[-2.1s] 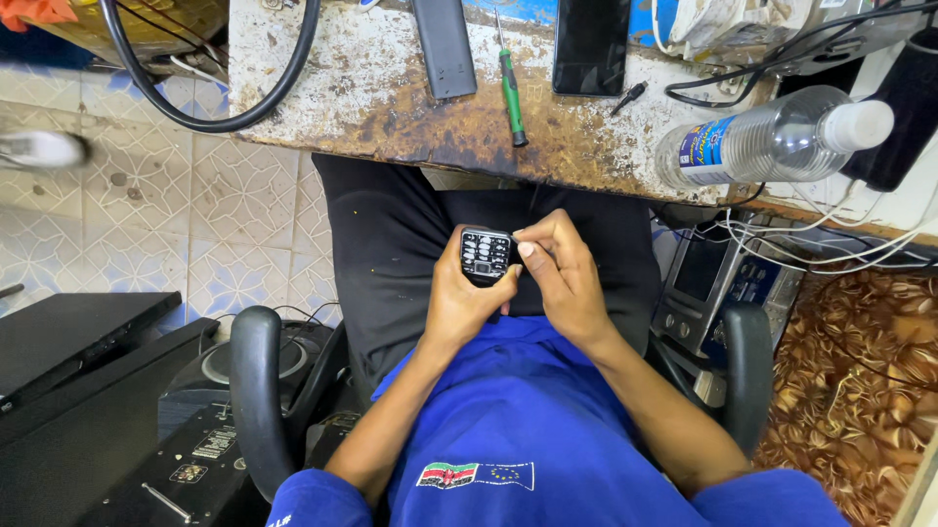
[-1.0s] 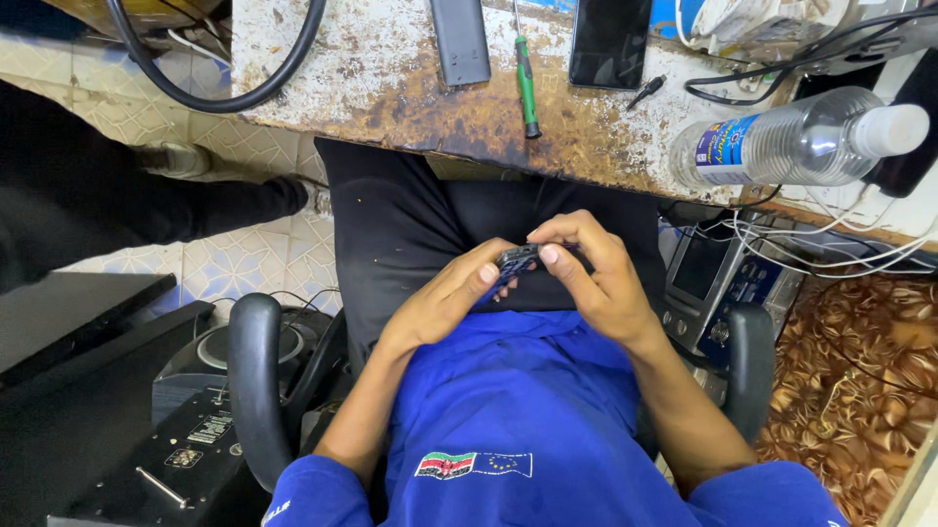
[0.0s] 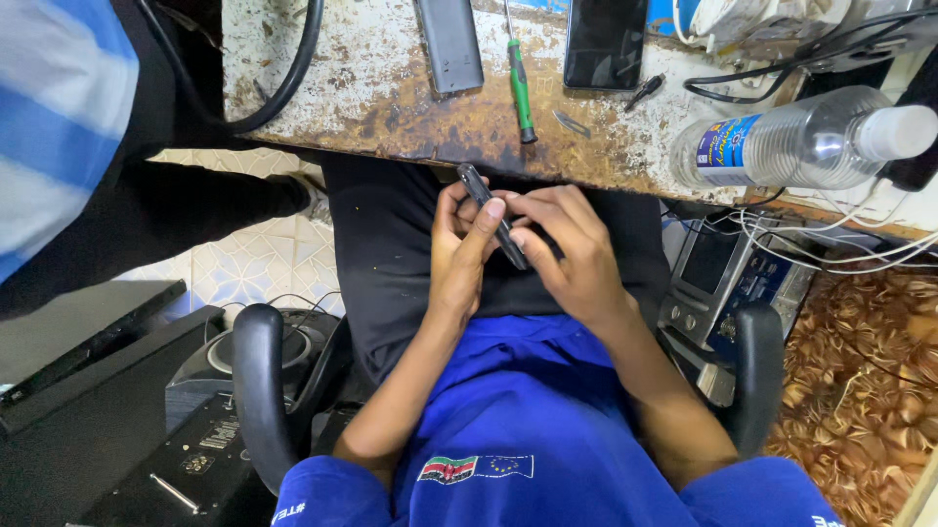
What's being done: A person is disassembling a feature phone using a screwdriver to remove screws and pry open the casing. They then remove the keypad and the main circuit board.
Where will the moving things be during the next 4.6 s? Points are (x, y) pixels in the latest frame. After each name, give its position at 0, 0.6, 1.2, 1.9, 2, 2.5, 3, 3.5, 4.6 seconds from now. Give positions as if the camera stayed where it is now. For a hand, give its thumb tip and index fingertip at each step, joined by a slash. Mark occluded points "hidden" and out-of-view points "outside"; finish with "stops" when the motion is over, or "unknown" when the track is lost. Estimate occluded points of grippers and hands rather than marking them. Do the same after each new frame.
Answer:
black feature phone: (494, 217) (500, 220) (529, 244) (522, 243) (522, 243) (501, 242) (479, 234) (460, 220) (473, 204)
left hand: (496, 214)/(484, 193) (512, 214)/(494, 189) (538, 237)/(522, 213) (546, 261)/(511, 219) (545, 260)/(511, 218) (520, 250)/(498, 219) (493, 234)/(472, 203) (476, 222)/(460, 192) (509, 215)/(451, 181)
right hand: (514, 236)/(507, 207) (525, 241)/(518, 212) (547, 216)/(529, 197) (551, 232)/(528, 211) (551, 232)/(528, 211) (506, 206)/(488, 193) unknown

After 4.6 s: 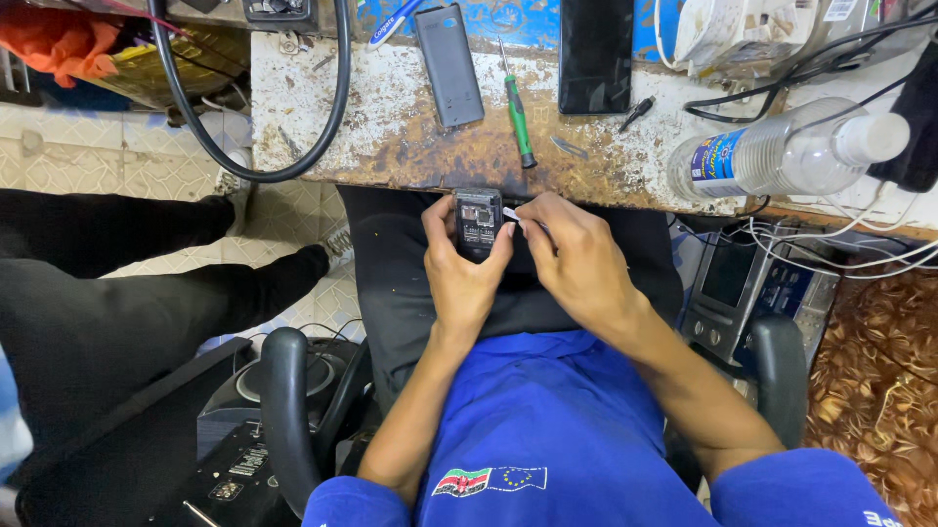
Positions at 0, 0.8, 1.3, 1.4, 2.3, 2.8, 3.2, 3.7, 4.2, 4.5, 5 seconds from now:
black feature phone: (478, 225) (478, 212) (480, 210) (478, 209) (476, 215) (483, 222) (483, 218) (474, 206) (470, 192) (484, 211) (488, 208)
thin metal pry tool: (514, 215) (512, 195) (509, 190) (508, 189) hidden hidden hidden hidden (514, 292) (516, 253) (520, 192)
left hand: (512, 233)/(457, 205) (515, 219)/(456, 190) (517, 220)/(458, 191) (517, 220)/(460, 191) (474, 223)/(479, 182) (482, 223)/(487, 183) (478, 220)/(481, 181) (462, 214)/(471, 177) (513, 194)/(489, 167) (520, 209)/(504, 174) (527, 216)/(508, 186)
right hand: (526, 229)/(519, 223) (522, 205)/(516, 196) (519, 202)/(509, 187) (515, 201)/(506, 188) (468, 266)/(488, 222) (494, 248)/(499, 212) (496, 241)/(503, 205) (474, 254)/(498, 202) (493, 273)/(487, 241) (559, 241)/(536, 216) (534, 205)/(523, 201)

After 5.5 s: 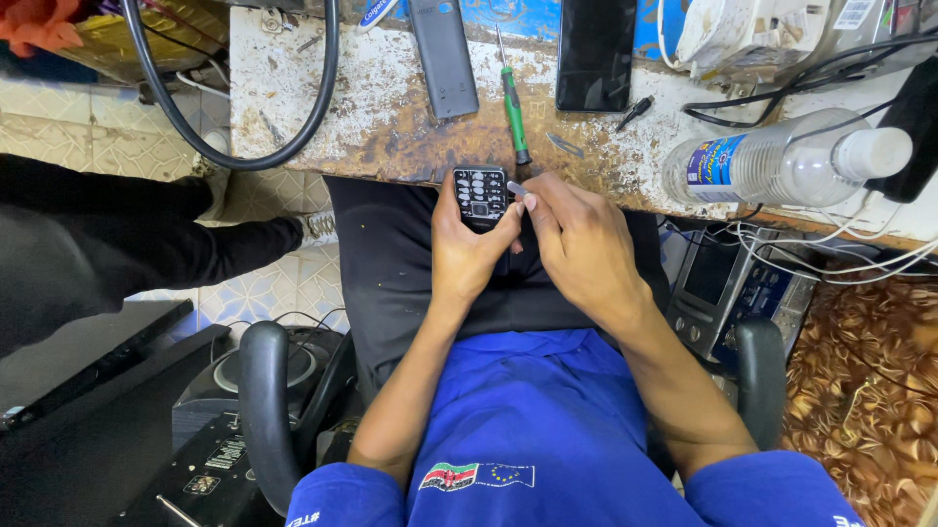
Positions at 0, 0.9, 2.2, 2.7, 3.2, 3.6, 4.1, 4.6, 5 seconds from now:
black feature phone: (482, 201) (485, 194) (487, 197) (486, 194) (474, 193) (456, 206) (458, 205) (467, 199) (469, 202)
thin metal pry tool: (519, 190) (515, 178) (508, 172) (512, 171) (539, 180) (540, 119) (555, 137) stops
left hand: (518, 215)/(492, 193) (521, 209)/(499, 193) (529, 205)/(512, 191) (524, 203)/(507, 188) (509, 202)/(492, 182) (448, 195)/(500, 148) (441, 195)/(492, 145) (447, 206)/(483, 134) (444, 208)/(482, 133)
right hand: (530, 205)/(523, 204) (519, 190)/(518, 195) (518, 186)/(517, 189) (520, 185)/(525, 181) (548, 197)/(552, 191) (564, 160)/(543, 124) (503, 225)/(506, 192) (455, 261)/(482, 197) (459, 262)/(495, 196)

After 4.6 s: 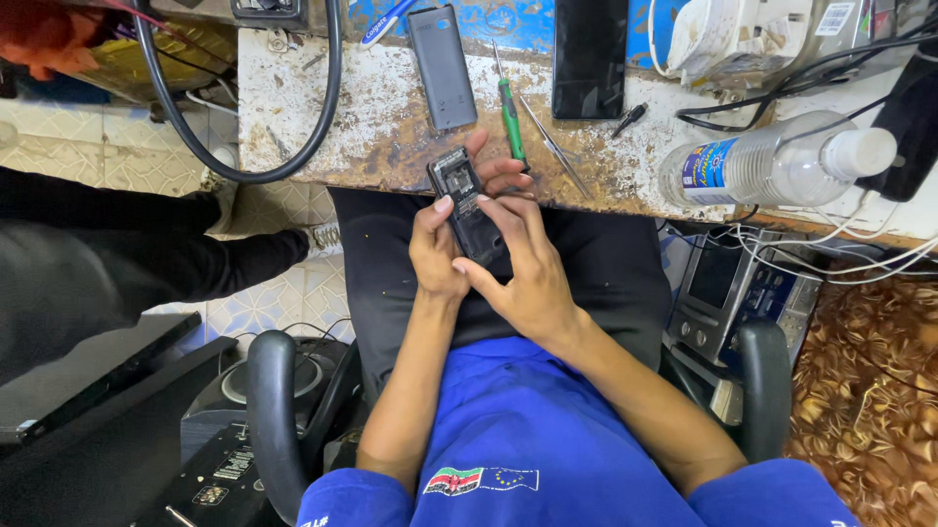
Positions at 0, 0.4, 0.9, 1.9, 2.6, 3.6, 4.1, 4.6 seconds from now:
black feature phone: (467, 206) (470, 209) (460, 209) (465, 208) (471, 198) (495, 210) (509, 231) (506, 220)
green precision screwdriver: (510, 119) (510, 119) (510, 119) (509, 117) (522, 220) (559, 233) (566, 248) (556, 231)
left hand: (447, 213)/(481, 144) (444, 215)/(481, 142) (441, 208)/(459, 143) (459, 186)/(475, 148) (479, 187)/(493, 151) (525, 221)/(530, 180) (551, 239)/(521, 239) (542, 219)/(519, 231)
right hand: (457, 266)/(481, 204) (461, 267)/(494, 203) (460, 268)/(483, 209) (516, 140)/(512, 99) (520, 230)/(510, 207) (578, 246)/(552, 245) (581, 266)/(564, 267) (565, 244)/(554, 247)

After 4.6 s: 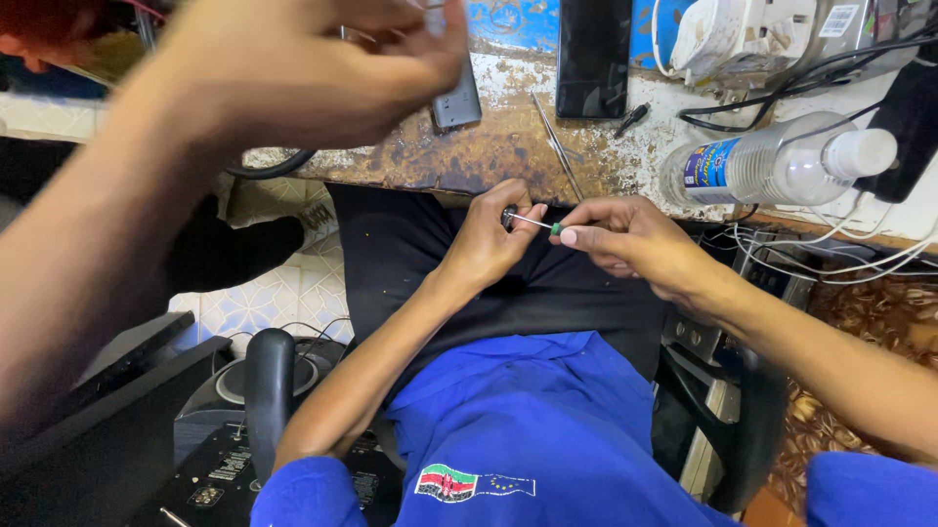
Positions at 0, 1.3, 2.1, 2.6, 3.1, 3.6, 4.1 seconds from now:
black feature phone: (509, 218) (490, 227) (500, 279) (486, 280) (485, 282) (473, 286) (443, 297)
green precision screwdriver: (558, 230) (543, 230) (585, 262) (592, 258) (570, 198) (510, 120) (510, 120)
left hand: (545, 217)/(521, 229) (538, 212)/(512, 235) (530, 235)/(535, 226) (478, 217)/(492, 230) (483, 237)/(469, 226) (420, 244)/(470, 246) (384, 253)/(434, 238)
right hand: (567, 243)/(557, 245) (552, 232)/(551, 248) (566, 273)/(568, 256) (568, 268)/(567, 250) (557, 214)/(560, 193) (373, 61)/(384, 31) unknown

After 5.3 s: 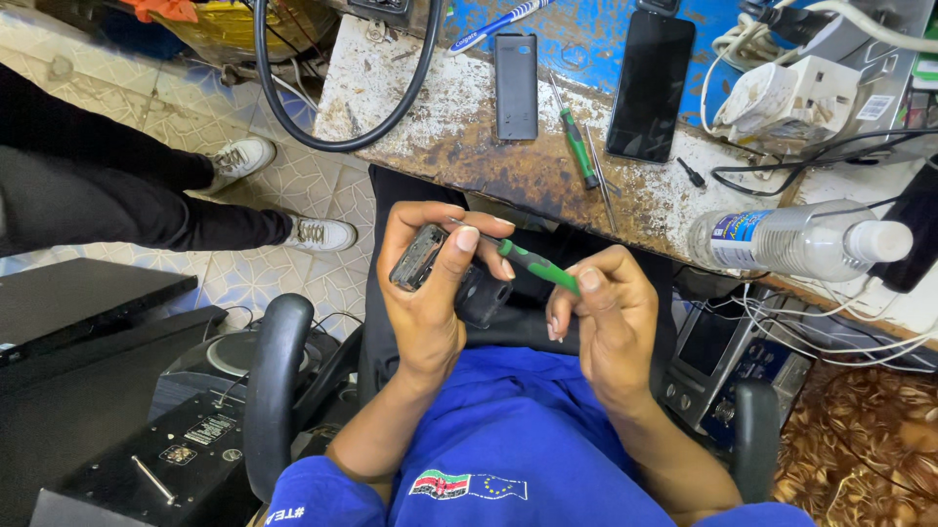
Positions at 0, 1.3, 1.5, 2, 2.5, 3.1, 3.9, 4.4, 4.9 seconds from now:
black feature phone: (447, 274) (477, 292) (477, 299) (485, 314) (487, 320) (479, 318) (486, 296) (487, 316) (472, 319)
green precision screwdriver: (533, 263) (547, 321) (545, 312) (548, 303) (552, 304) (535, 299) (505, 77) hidden hidden
left hand: (477, 242)/(464, 234) (501, 221)/(504, 275) (511, 232)/(510, 284) (517, 242)/(512, 295) (518, 248)/(510, 299) (512, 245)/(503, 298) (450, 213)/(481, 262) (489, 252)/(499, 264) (479, 258)/(490, 270)
right hand: (584, 282)/(572, 289) (550, 339)/(531, 313) (558, 331)/(535, 310) (559, 316)/(538, 341) (555, 319)/(534, 307) (564, 316)/(536, 283) (500, 110)/(502, 71) unknown

